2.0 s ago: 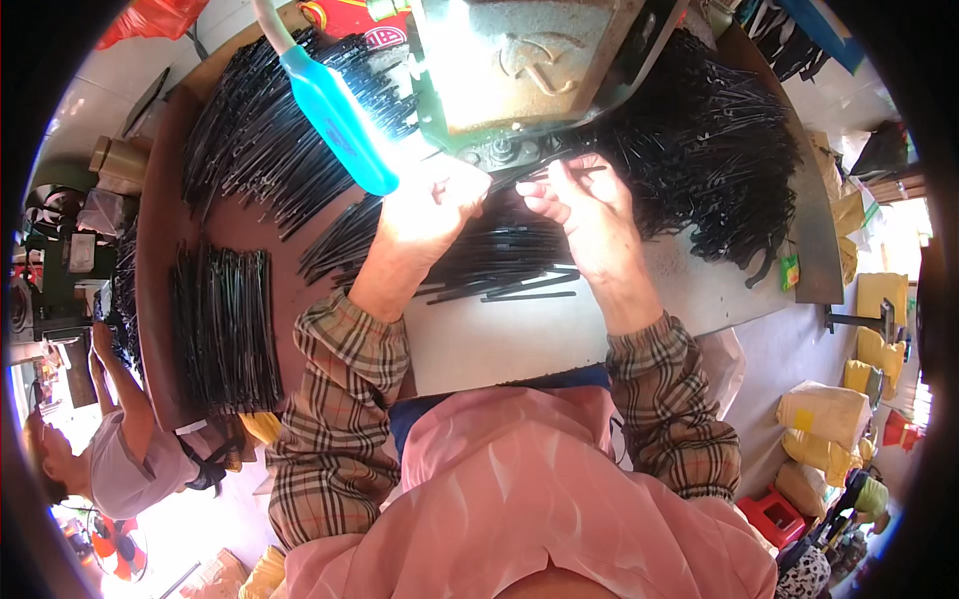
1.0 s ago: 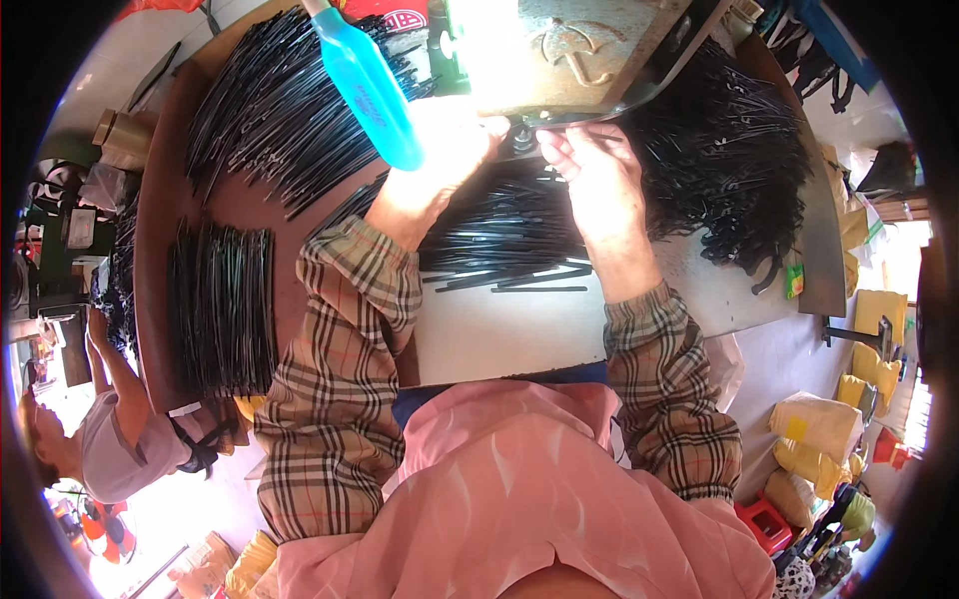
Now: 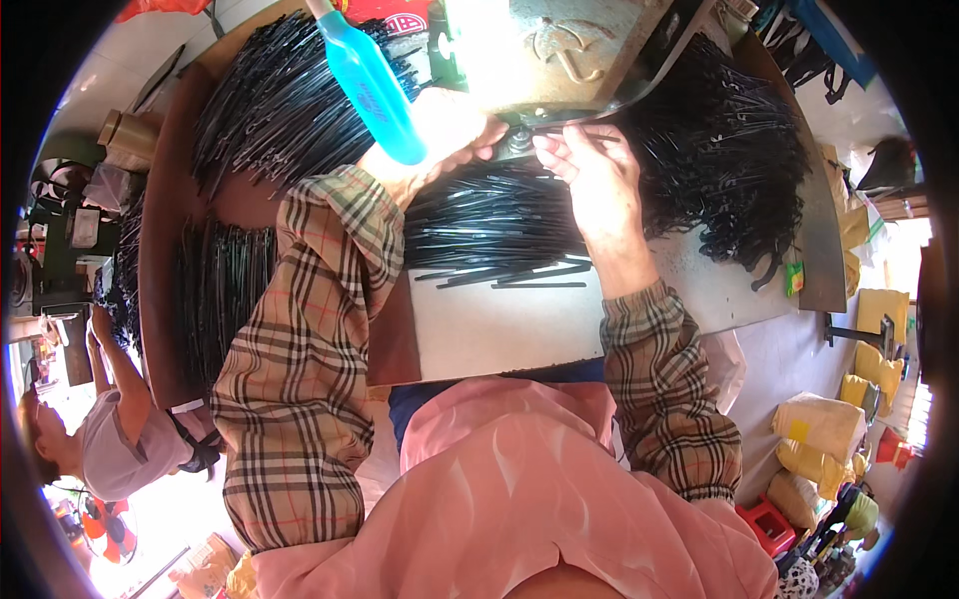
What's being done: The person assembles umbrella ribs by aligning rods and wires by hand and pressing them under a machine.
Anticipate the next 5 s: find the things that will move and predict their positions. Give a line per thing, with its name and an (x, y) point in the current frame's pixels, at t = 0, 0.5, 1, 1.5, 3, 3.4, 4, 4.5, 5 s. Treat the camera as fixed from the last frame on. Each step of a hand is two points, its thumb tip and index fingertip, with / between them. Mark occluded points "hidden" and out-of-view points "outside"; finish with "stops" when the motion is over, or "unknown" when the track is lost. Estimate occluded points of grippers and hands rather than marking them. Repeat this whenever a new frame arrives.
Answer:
black umbrella rib with hinged strut: (518, 129) (524, 114) (530, 311) (498, 282) (489, 249) (493, 238) (497, 226) (490, 234) (492, 212)
thin black wire rib: hidden hidden hidden hidden (527, 267) (533, 263) (534, 252) (537, 258) (507, 239)
left hand: (505, 135)/(496, 136) (499, 117)/(487, 121) (498, 305)/(484, 285) (491, 253)/(498, 219) (510, 194)/(508, 161) (515, 182)/(520, 147) (524, 168)/(527, 140) (506, 226)/(513, 218) (504, 223)/(508, 232)
right hand: (572, 125)/(574, 127) (568, 125)/(571, 120) (600, 364)/(598, 341) (744, 247)/(746, 236) (523, 175)/(517, 179) (531, 158)/(522, 167) (533, 141)/(522, 152) (531, 138)/(527, 152) (518, 158)/(512, 162)

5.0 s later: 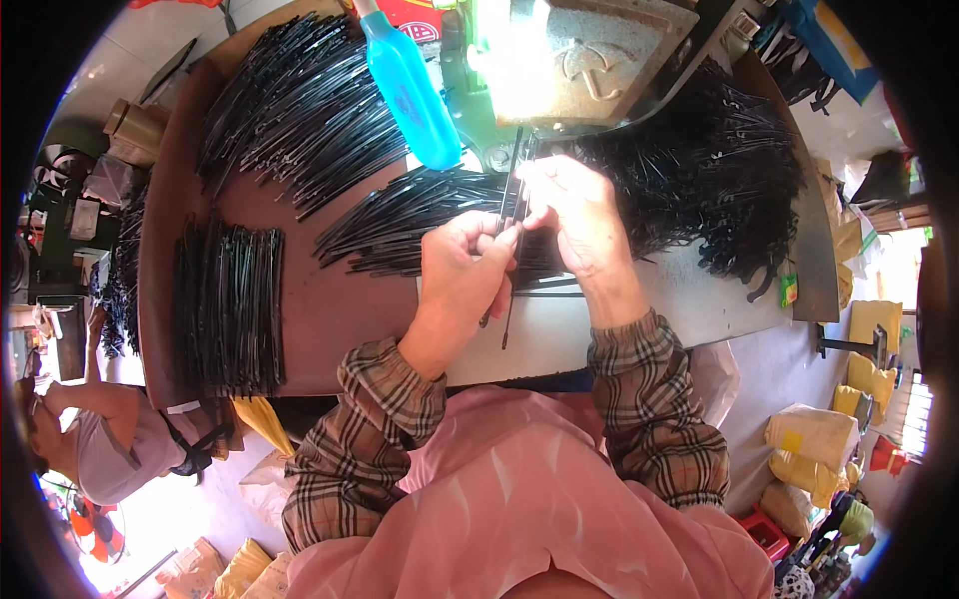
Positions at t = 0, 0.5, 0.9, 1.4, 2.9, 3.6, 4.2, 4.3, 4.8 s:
thin black wire rib: (517, 252) (524, 242) (539, 251) (520, 258) hidden hidden hidden hidden hidden
short black metal strut: hidden hidden hidden hidden hidden (557, 211) (504, 181) (503, 180) (511, 172)
left hand: (516, 235)/(518, 245) (523, 222)/(527, 231) (532, 223)/(539, 230) (520, 226)/(530, 227) (495, 279)/(515, 256) (548, 208)/(551, 199) (495, 194)/(489, 187) (492, 193)/(487, 186) (496, 191)/(494, 176)
right hand: (530, 172)/(523, 176) (533, 163)/(530, 169) (537, 162)/(529, 172) (533, 175)/(520, 181) (651, 238)/(658, 238) (601, 230)/(600, 227) (546, 194)/(533, 177) (547, 195)/(534, 177) (542, 188)/(536, 176)

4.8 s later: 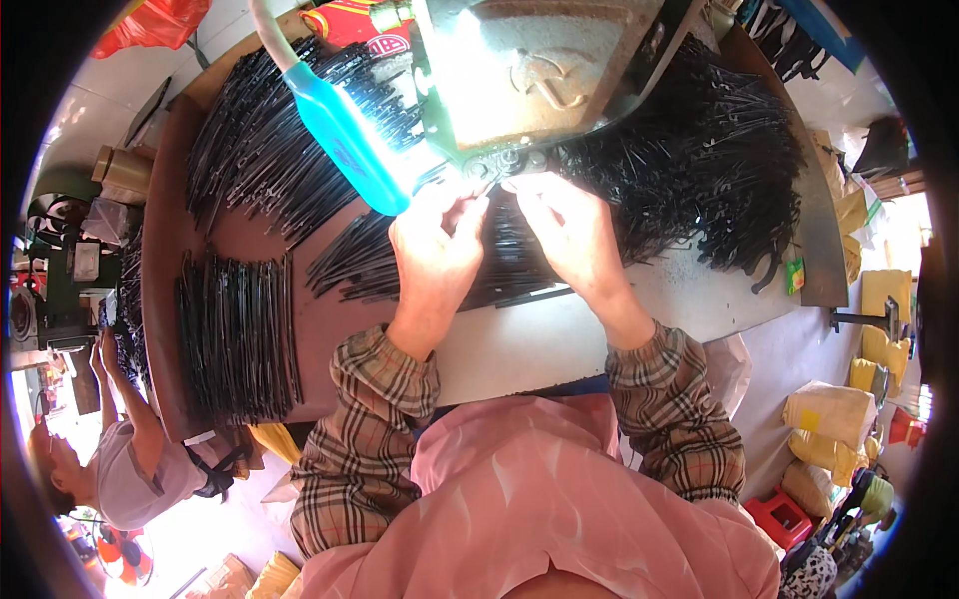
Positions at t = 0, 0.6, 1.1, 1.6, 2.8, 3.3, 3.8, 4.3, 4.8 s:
short black metal strut: (491, 183) (499, 164) (504, 161) (510, 178) (550, 239) (544, 223) (540, 220) (542, 205) (546, 201)
long black umbrella rib: hidden hidden hidden hidden hidden (460, 194) (468, 193) (475, 177) (483, 174)
left hand: (478, 203)/(475, 188) (481, 177)/(495, 158) (481, 201)/(493, 168) (491, 186)/(485, 180) (386, 187)/(385, 179) (474, 207)/(472, 184) (475, 211)/(479, 186) (474, 192)/(484, 169) (477, 200)/(496, 171)
right hand: (524, 196)/(517, 184) (529, 175)/(525, 170) (534, 173)/(525, 175) (523, 197)/(522, 192) (538, 212)/(526, 208) (527, 201)/(517, 201) (527, 196)/(513, 197) (536, 181)/(514, 180) (539, 180)/(518, 184)

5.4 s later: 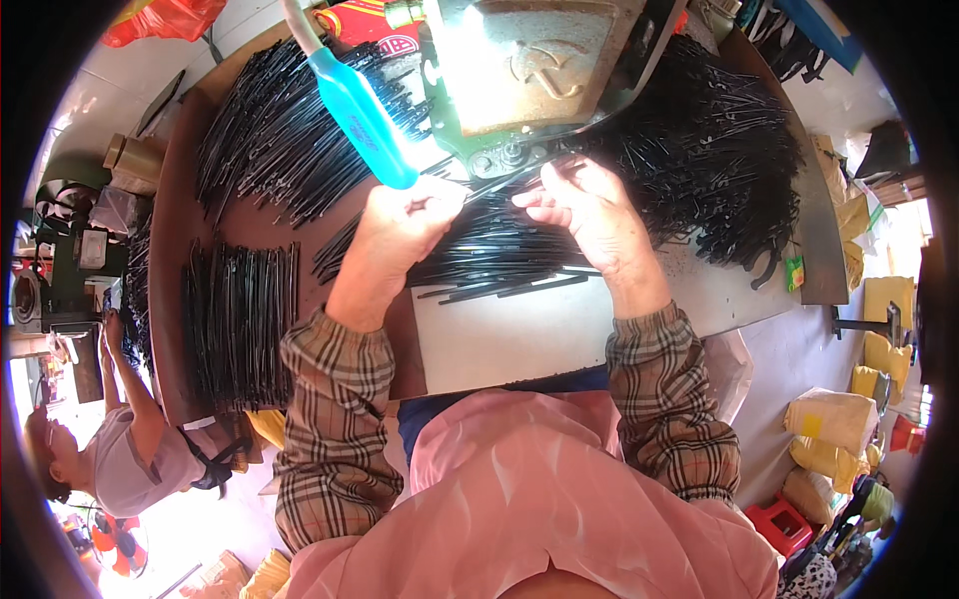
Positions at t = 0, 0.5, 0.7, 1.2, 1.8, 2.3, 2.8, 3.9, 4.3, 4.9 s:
short black metal strut: (557, 172) (560, 171) (559, 171) (563, 149) (567, 150) (582, 148) hidden hidden hidden hidden
long black umbrella rib: (487, 189) (496, 184) (499, 182) (508, 151) (510, 149) (517, 143) (505, 323) (491, 266) stops
left hand: (460, 201)/(465, 201) (477, 188)/(474, 200) (478, 188)/(475, 202) (484, 155)/(484, 160) (489, 148)/(486, 158) (480, 142)/(465, 164) (464, 295)/(459, 293) (509, 207)/(497, 176) (508, 207)/(502, 176) (513, 207)/(507, 174)
right hand: (550, 163)/(544, 168) (555, 158)/(558, 164) (558, 156)/(560, 163) (565, 135)/(563, 139) (568, 136)/(568, 142) (569, 138)/(569, 140) (665, 296)/(669, 278) (554, 202)/(550, 183) (513, 192)/(511, 187) (519, 190)/(518, 192)

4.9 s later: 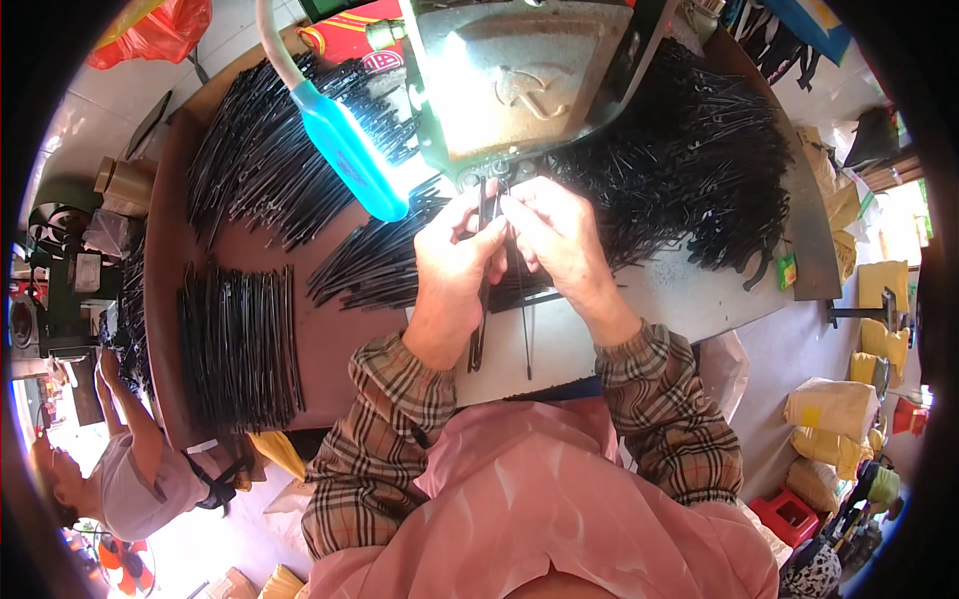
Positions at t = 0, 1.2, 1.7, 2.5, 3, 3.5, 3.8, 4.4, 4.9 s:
long black umbrella rib: (481, 277) (478, 269) (470, 258) (477, 239) (479, 239) (486, 253) (486, 250) hidden hidden
thin black wire rib: (523, 288) (528, 286) (504, 279) (499, 265) (501, 267) (519, 271) (521, 269) hidden hidden
left hand: (503, 224)/(495, 189) (493, 236)/(499, 217) (485, 264)/(493, 262) (495, 243)/(501, 249) (498, 243)/(506, 249) (501, 241)/(517, 241) (500, 238)/(515, 242) (296, 342)/(266, 316) (278, 343)/(254, 311)
right hand: (508, 206)/(507, 208) (513, 175)/(513, 194) (501, 191)/(498, 201) (502, 179)/(500, 189) (507, 178)/(502, 188) (509, 174)/(504, 190) (505, 174)/(499, 188) (512, 211)/(501, 212) (554, 304)/(563, 296)

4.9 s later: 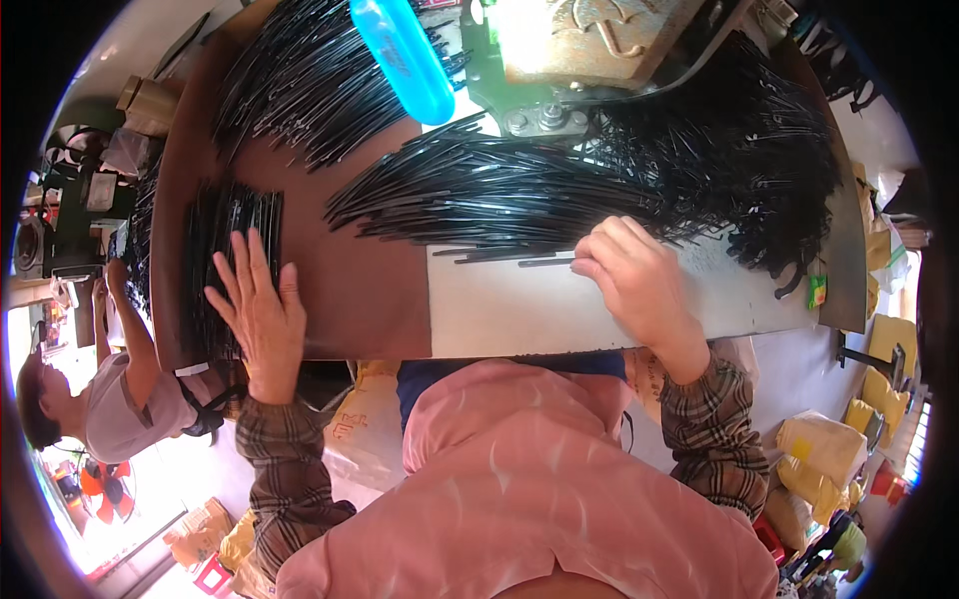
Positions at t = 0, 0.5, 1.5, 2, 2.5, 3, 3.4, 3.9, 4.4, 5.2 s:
short black metal strut: (557, 262) (624, 237) (527, 183) (518, 163) (532, 283) (532, 298) (531, 301) (534, 279) stops
short black metal strut: hidden hidden hidden hidden hidden (537, 288) (541, 276) (519, 157) (522, 154) (538, 121)
left hand: (285, 268)/(265, 231) (526, 266)/(553, 225) (517, 200)/(522, 192) (511, 177)/(512, 167) (501, 299)/(532, 272) (495, 317)/(529, 292) (500, 308)/(526, 290) (512, 183)/(518, 161) (509, 175)/(514, 152) (511, 136)/(527, 114)
right hand: (584, 265)/(594, 258) (619, 235)/(632, 224) (640, 149)/(641, 146) (554, 168)/(553, 160) (615, 181)/(608, 181) (606, 211)/(601, 214) (610, 213)/(602, 216) (562, 167)/(555, 158) (559, 160)/(551, 148) (570, 134)/(565, 134)

